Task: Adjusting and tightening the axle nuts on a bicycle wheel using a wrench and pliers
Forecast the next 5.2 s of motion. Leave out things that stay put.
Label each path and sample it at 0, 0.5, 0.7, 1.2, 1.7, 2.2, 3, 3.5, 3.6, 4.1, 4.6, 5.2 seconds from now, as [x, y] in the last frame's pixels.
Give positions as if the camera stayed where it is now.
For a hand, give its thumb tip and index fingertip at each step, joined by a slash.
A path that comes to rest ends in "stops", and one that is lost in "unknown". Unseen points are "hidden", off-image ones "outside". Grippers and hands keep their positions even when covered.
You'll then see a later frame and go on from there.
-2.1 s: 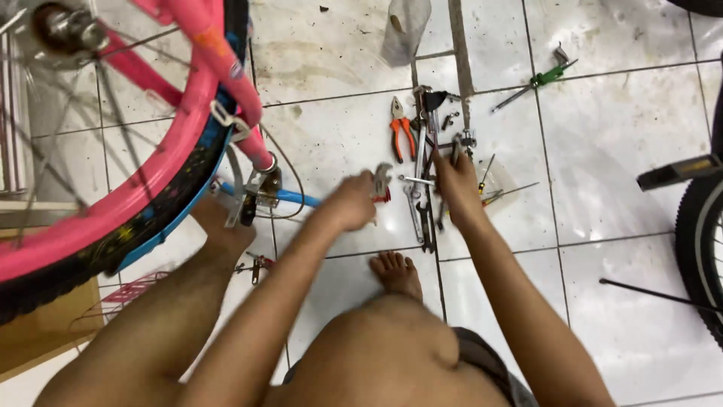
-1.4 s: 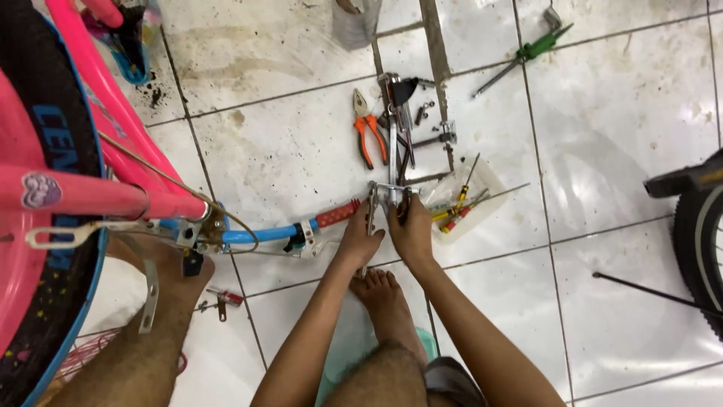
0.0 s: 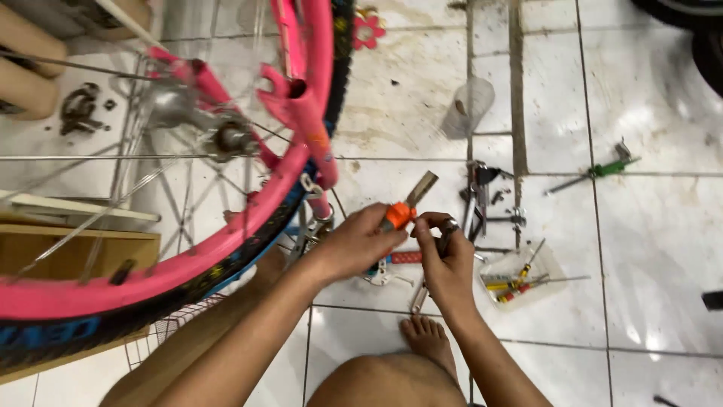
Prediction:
orange-handled pliers: [398, 217] [327, 217] [313, 227] [248, 215] [248, 194] [244, 198] [263, 205] [253, 209] [253, 212] [253, 211] [254, 210] [257, 201]
steel combination wrench: [446, 236] [353, 218] [331, 223] [233, 245] [240, 221] [246, 211] hidden outside outside outside outside outside
left hand: [408, 236]/[397, 235] [313, 267]/[304, 271] [287, 278]/[280, 275] [151, 332]/[185, 308] [135, 271]/[148, 267] [132, 267]/[176, 276] [171, 293]/[201, 246] [159, 300]/[145, 277] [156, 300]/[148, 280] [163, 293]/[159, 273] [159, 293]/[155, 281] [159, 291]/[141, 285]
right hand: [426, 224]/[420, 226] [320, 217]/[336, 224] [287, 232]/[317, 241] [209, 249]/[208, 259] [210, 218]/[221, 237] [201, 232]/[216, 233] unknown

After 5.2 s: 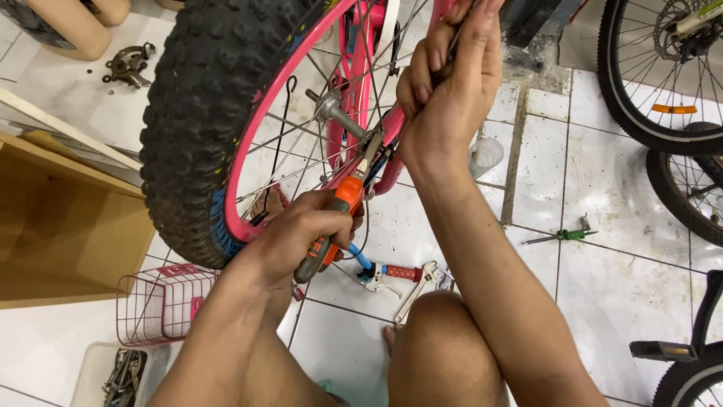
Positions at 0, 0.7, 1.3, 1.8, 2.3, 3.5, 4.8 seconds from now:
orange-handled pliers: [349, 193] [343, 198] [341, 197] [340, 197] [339, 204] [345, 197] [343, 214]
steel combination wrench: [443, 70] [442, 71] [445, 79] [438, 78] [410, 85] [393, 110] [430, 238]
right hand: [489, 11]/[451, 25] [491, 15]/[457, 31] [498, 34]/[462, 45] [484, 27]/[448, 52] [442, 39]/[416, 75] [418, 101]/[375, 122] [412, 274]/[426, 269]

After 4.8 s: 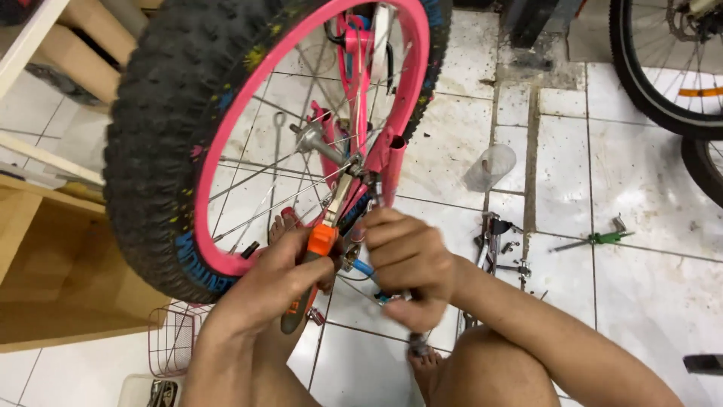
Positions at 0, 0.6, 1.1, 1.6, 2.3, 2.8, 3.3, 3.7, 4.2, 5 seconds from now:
orange-handled pliers: [322, 240] [322, 227] [323, 226] [322, 230] [345, 203] [357, 204] [355, 198] [346, 201] [344, 202] [335, 203]
steel combination wrench: [395, 260] [384, 221] [364, 234] [352, 240] [372, 221] [384, 220] [379, 226] [373, 230] [390, 216] [451, 99]
left hand: [332, 265]/[322, 267] [331, 242]/[323, 245] [327, 238]/[314, 242] [330, 242]/[303, 255] [349, 219]/[327, 223] [326, 232]/[353, 218] [285, 228]/[341, 219] [314, 245]/[324, 236] [322, 249]/[348, 231] [313, 257]/[357, 216]
right hand: [372, 299]/[398, 292] [337, 252]/[364, 241] [335, 249]/[348, 248] [331, 265]/[343, 266] [352, 234]/[377, 252] [349, 216]/[358, 244] [345, 214]/[383, 250] [346, 219]/[373, 249] [367, 224]/[367, 239] [479, 58]/[451, 115]

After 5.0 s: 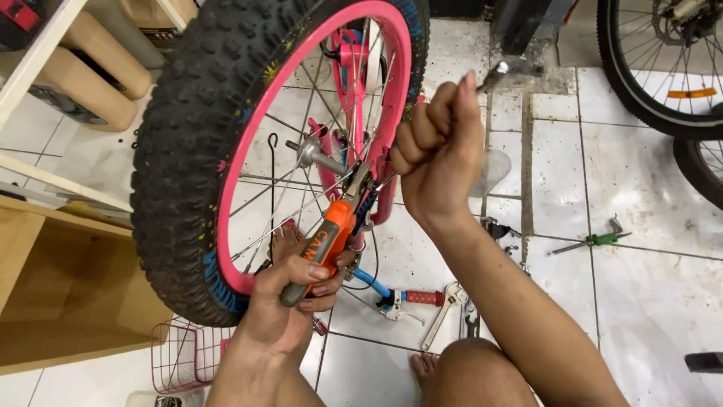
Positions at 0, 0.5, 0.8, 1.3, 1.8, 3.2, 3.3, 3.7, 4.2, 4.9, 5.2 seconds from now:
orange-handled pliers: [338, 218] [333, 215] [329, 215] [330, 217] stops
steel combination wrench: [446, 120] [412, 93] [412, 134] [384, 215] [366, 213] [373, 200] [373, 199] [377, 210] [377, 205] [389, 198] [396, 184]
left hand: [317, 272]/[359, 229] [312, 270]/[349, 246] [306, 266]/[346, 231] [310, 271]/[352, 242] [308, 274]/[349, 252] [300, 267]/[323, 249] [298, 267]/[324, 253] [298, 267]/[325, 251] [295, 265]/[325, 250] [282, 264]/[336, 254] [286, 266]/[339, 246]
right hand: [471, 83]/[447, 133] [431, 50]/[421, 106] [434, 89]/[410, 155] [384, 190]/[384, 224] [371, 195]/[354, 228] [378, 190]/[373, 221] [378, 192]/[372, 224] [377, 216]/[369, 207] [375, 207]/[366, 202] [385, 205]/[389, 198] [397, 194]/[405, 180]

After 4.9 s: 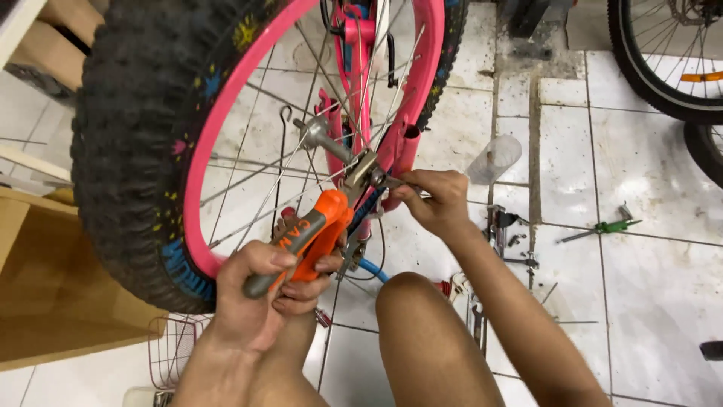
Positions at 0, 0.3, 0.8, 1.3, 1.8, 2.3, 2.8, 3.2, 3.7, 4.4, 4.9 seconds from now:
orange-handled pliers: [332, 209] [334, 209] [326, 201] [324, 211] [327, 215] [323, 219] [321, 225] [315, 221] [317, 220] [317, 223] [312, 225]
steel combination wrench: [398, 184] [405, 169] [401, 153] [399, 150] [409, 135] [408, 138] [409, 126] [401, 127] [403, 118] [413, 99] [390, 79]
left hand: [283, 258]/[342, 246] [287, 260]/[346, 237] [277, 261]/[342, 234] [283, 267]/[344, 233] [288, 267]/[340, 241] [283, 271]/[337, 251] [308, 287]/[325, 260] [323, 254]/[329, 254] [342, 250]/[328, 247] [322, 263]/[313, 273] [313, 269]/[309, 273]
right hand: [394, 192]/[398, 184] [407, 179]/[415, 165] [415, 160]/[426, 140] [411, 148]/[451, 135] [417, 145]/[438, 94] [419, 108]/[432, 99] [429, 68]/[450, 56] [415, 70]/[435, 39] [419, 68]/[447, 34] [384, 50]/[418, 60] [379, 13]/[368, 37]

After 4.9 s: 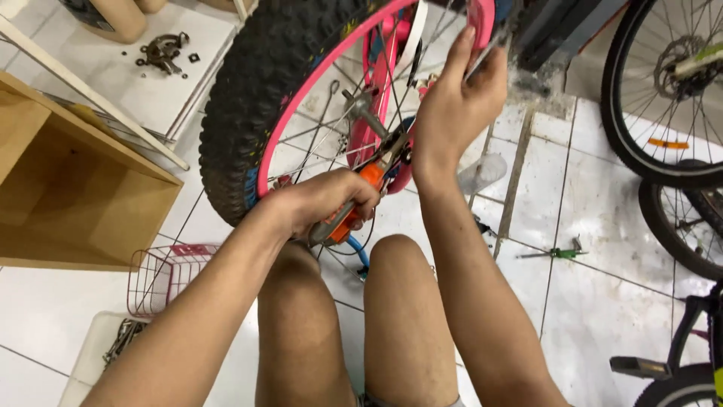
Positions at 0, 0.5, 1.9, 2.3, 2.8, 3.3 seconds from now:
orange-handled pliers: [369, 179] [358, 204] [385, 193] [369, 185] [364, 198] [407, 209]
steel combination wrench: [461, 81] [397, 97] [407, 198] [380, 226] [384, 223] [425, 223]
left hand: [362, 213]/[359, 215] [375, 208]/[370, 212] [399, 214]/[374, 226] [373, 199]/[349, 206] [365, 229]/[340, 207] [355, 259]/[352, 239]
right hand: [470, 34]/[454, 47] [395, 82]/[390, 97] [389, 195]/[384, 190] [362, 209]/[363, 193] [367, 206]/[362, 197] [408, 213]/[396, 208]

